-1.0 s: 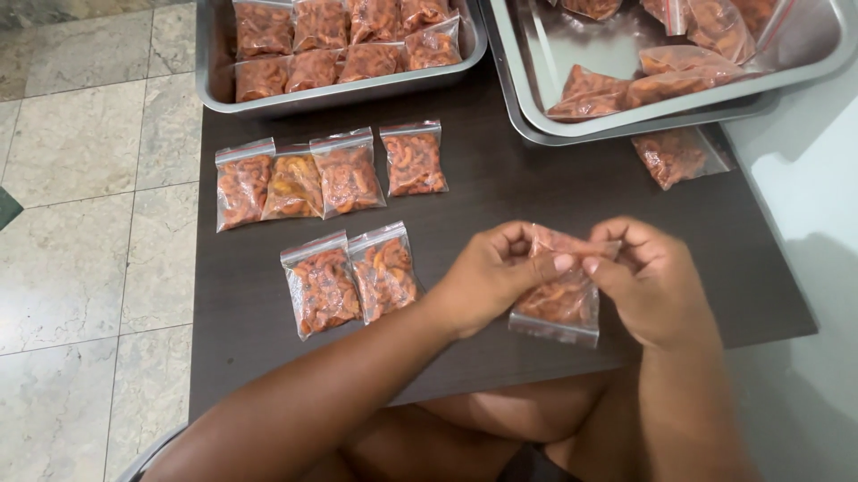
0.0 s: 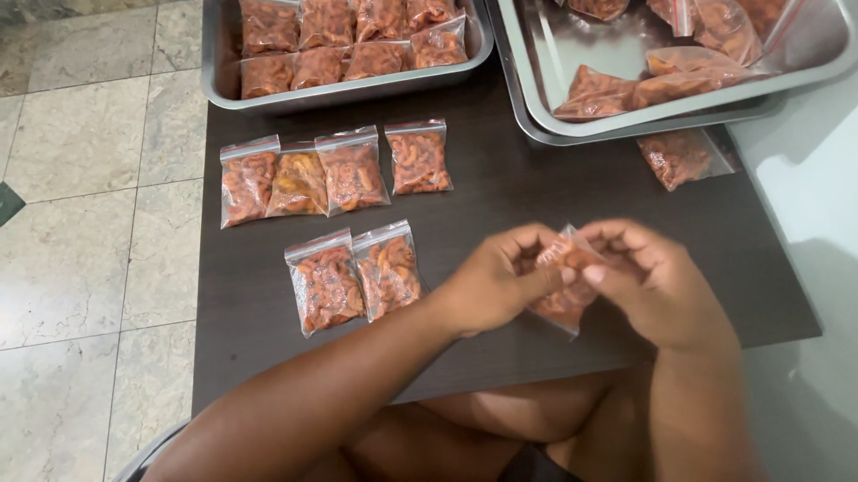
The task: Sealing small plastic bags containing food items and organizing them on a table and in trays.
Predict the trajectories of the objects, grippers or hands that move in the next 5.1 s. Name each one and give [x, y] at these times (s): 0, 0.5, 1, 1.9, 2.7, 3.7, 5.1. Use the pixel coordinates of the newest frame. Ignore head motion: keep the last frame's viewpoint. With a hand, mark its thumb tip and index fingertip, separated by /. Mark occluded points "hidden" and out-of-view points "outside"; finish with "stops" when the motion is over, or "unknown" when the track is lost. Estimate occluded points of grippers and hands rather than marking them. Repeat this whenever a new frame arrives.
small zip bag of orange snacks: [567, 281] [591, 271] [592, 249] [442, 248] stops
small zip bag of orange snacks: [682, 157] [682, 157] [682, 157] [682, 157] [591, 264] [567, 245] [581, 284]
left hand: [563, 274]/[569, 255] [571, 287]/[573, 262] [541, 241]/[535, 219] [586, 475]/[571, 439] [568, 283]/[542, 202] [567, 287]/[565, 247] [570, 282]/[568, 257]
right hand: [598, 268]/[580, 235] [612, 261]/[609, 242] [601, 260]/[604, 242] [615, 245]/[626, 190] [595, 290]/[587, 250] [599, 281]/[596, 238] [610, 269]/[601, 265]

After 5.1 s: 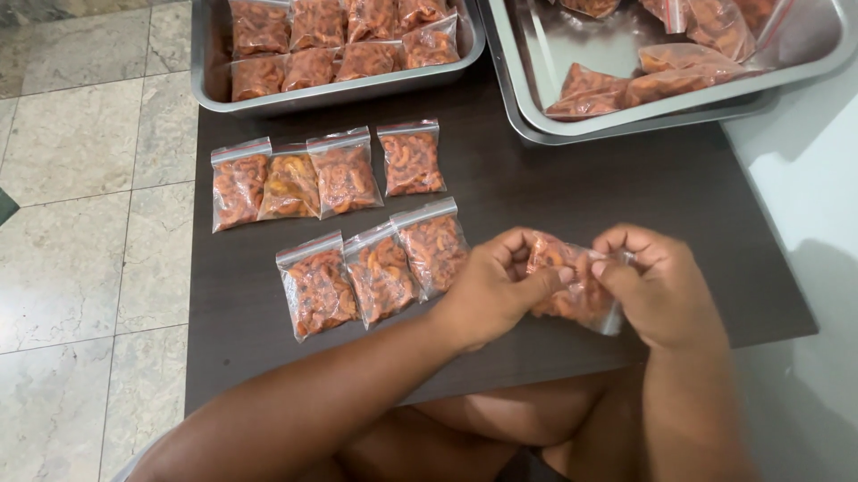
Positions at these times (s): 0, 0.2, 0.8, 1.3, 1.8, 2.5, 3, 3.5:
small zip bag of orange snacks: [574, 283] [571, 287] [596, 314] [574, 288] [570, 307] [604, 287] [575, 328] [563, 295]
left hand: [562, 280]/[561, 255] [555, 262]/[559, 253] [547, 238]/[587, 273] [565, 279]/[550, 221] [560, 266]/[565, 276] [534, 246]/[536, 254] [560, 269]/[569, 267] [536, 259]/[547, 236]
right hand: [603, 268]/[594, 263] [600, 290]/[582, 257] [619, 301]/[629, 299] [648, 247]/[629, 207] [589, 258]/[573, 256] [633, 235]/[618, 235] [611, 248]/[596, 237] [560, 332]/[560, 305]

